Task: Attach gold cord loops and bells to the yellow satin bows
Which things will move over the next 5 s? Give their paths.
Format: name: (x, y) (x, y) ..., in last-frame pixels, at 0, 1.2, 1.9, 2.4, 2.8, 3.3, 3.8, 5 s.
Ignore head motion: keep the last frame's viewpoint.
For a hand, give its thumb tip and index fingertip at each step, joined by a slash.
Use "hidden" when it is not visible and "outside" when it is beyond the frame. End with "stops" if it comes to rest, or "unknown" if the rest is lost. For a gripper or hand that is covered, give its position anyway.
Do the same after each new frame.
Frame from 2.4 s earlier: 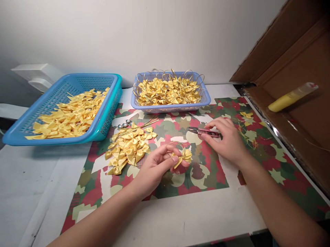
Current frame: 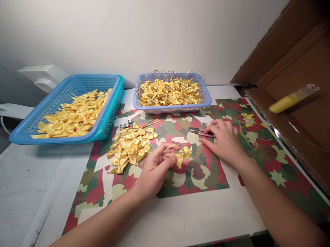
pink thread snips: (204, 133) (194, 156) (192, 156) (191, 156) (191, 156) (191, 156) (193, 157) (193, 154)
right hand: (200, 137)/(205, 134) (191, 159)/(198, 157) (190, 159)/(198, 160) (191, 158)/(199, 163) (190, 158)/(200, 164) (191, 158)/(200, 164) (191, 160)/(200, 162) (189, 157)/(198, 159)

